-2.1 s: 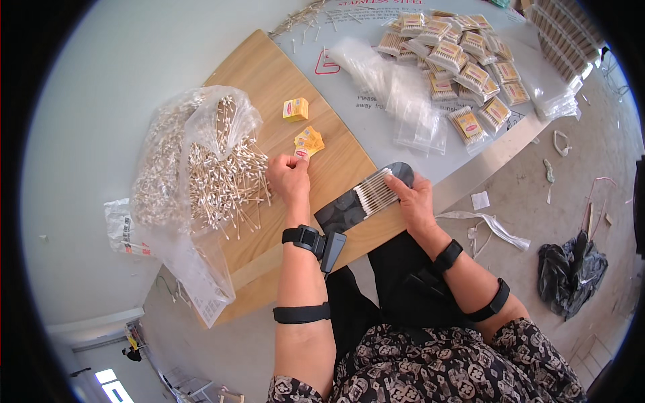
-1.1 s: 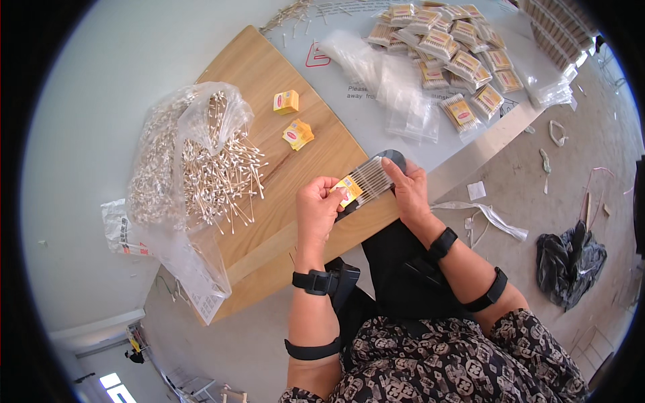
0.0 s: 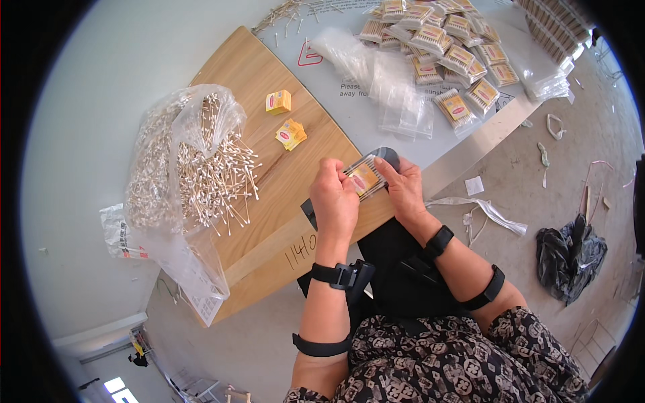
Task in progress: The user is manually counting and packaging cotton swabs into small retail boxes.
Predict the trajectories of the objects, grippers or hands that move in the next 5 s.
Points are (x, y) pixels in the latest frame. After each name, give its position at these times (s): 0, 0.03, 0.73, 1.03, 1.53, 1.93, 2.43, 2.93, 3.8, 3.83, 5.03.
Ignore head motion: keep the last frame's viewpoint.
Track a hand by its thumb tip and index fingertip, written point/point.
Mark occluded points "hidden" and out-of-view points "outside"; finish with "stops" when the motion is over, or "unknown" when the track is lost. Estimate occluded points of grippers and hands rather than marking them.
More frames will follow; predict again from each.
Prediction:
left hand: (347, 178)/(340, 168) (347, 177)/(341, 167) (384, 209)/(335, 185) unknown
right hand: (376, 159)/(371, 163) (376, 159)/(371, 163) (380, 153)/(373, 163) (380, 154)/(372, 164) (379, 154)/(371, 160) (378, 154)/(371, 161) (378, 154)/(370, 161) (378, 155)/(371, 160) (380, 153)/(371, 162) (381, 153)/(371, 162) (390, 173)/(389, 174)

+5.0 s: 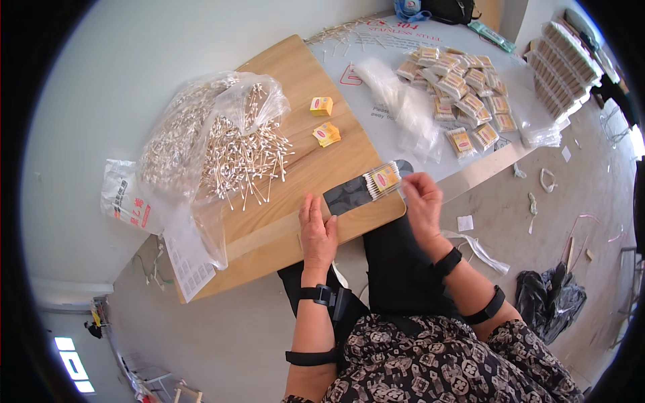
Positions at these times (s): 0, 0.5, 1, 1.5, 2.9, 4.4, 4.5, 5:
bunch of cotton swabs: hidden (285, 178) (307, 176) (308, 197) (322, 218) stops
left hand: (332, 216)/(315, 195) (303, 193)/(292, 184) (301, 186)/(299, 185) (298, 204)/(296, 203) (304, 213)/(298, 211) (295, 208)/(287, 199) (298, 208)/(292, 201) (274, 198)/(269, 203)
right hand: (405, 182)/(404, 183) (329, 220)/(334, 221) (332, 215)/(336, 213) (335, 198)/(338, 196) (333, 216)/(333, 211) (334, 218)/(331, 209) (333, 218)/(331, 209) (333, 218)/(330, 201)

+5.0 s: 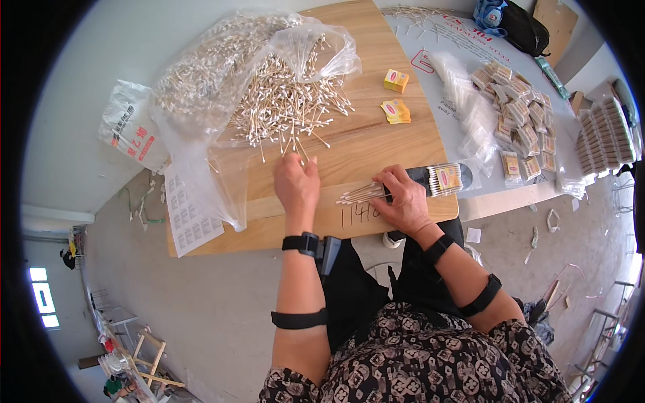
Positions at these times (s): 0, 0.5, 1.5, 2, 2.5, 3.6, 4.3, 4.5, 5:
a few cotton swabs: (301, 152) (314, 164) (355, 173) (355, 173) (355, 174) (356, 177) hidden hidden hidden
wooden cotton swab: hidden hidden (318, 140) (318, 140) (318, 140) (318, 140) (318, 140) (322, 141) (350, 175)
left hand: (310, 162)/(302, 166) (311, 174)/(304, 180) (348, 181)/(343, 179) (345, 180)/(343, 178) (346, 180)/(342, 178) (347, 181)/(343, 179) (348, 180)/(341, 179) (333, 150)/(321, 156) (335, 182)/(333, 183)

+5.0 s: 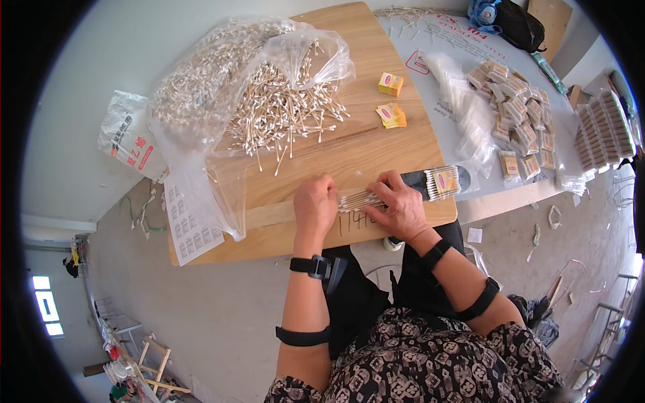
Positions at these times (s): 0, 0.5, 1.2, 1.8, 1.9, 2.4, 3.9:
wooden cotton swab: (280, 161) (283, 158) (300, 164) (325, 176) (339, 174) hidden hidden
left hand: (334, 187)/(331, 189) (280, 168)/(274, 169) (297, 176)/(295, 177) (313, 190)/(311, 188) (326, 186)/(324, 185) (334, 174)/(332, 171) (327, 192)/(321, 178)
right hand: (368, 210)/(372, 191) (368, 211)/(374, 192) (367, 210)/(373, 192) (368, 210)/(374, 192) (368, 210)/(374, 192) (368, 210)/(374, 183) (384, 192)/(387, 173)

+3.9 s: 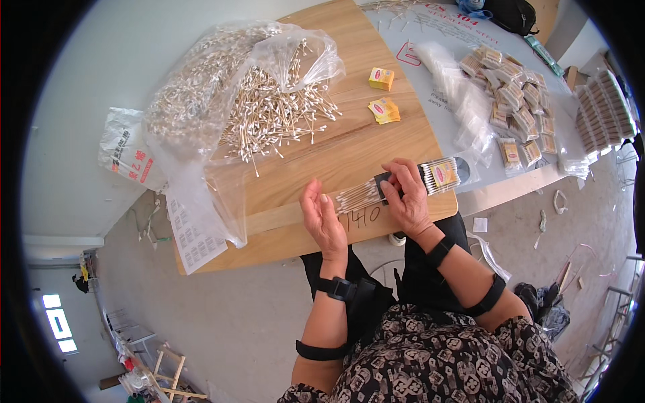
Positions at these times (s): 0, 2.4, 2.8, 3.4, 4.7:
left hand: (324, 192)/(318, 179) (385, 221)/(352, 184) unknown
right hand: (382, 188)/(384, 169) (384, 207)/(386, 204) unknown

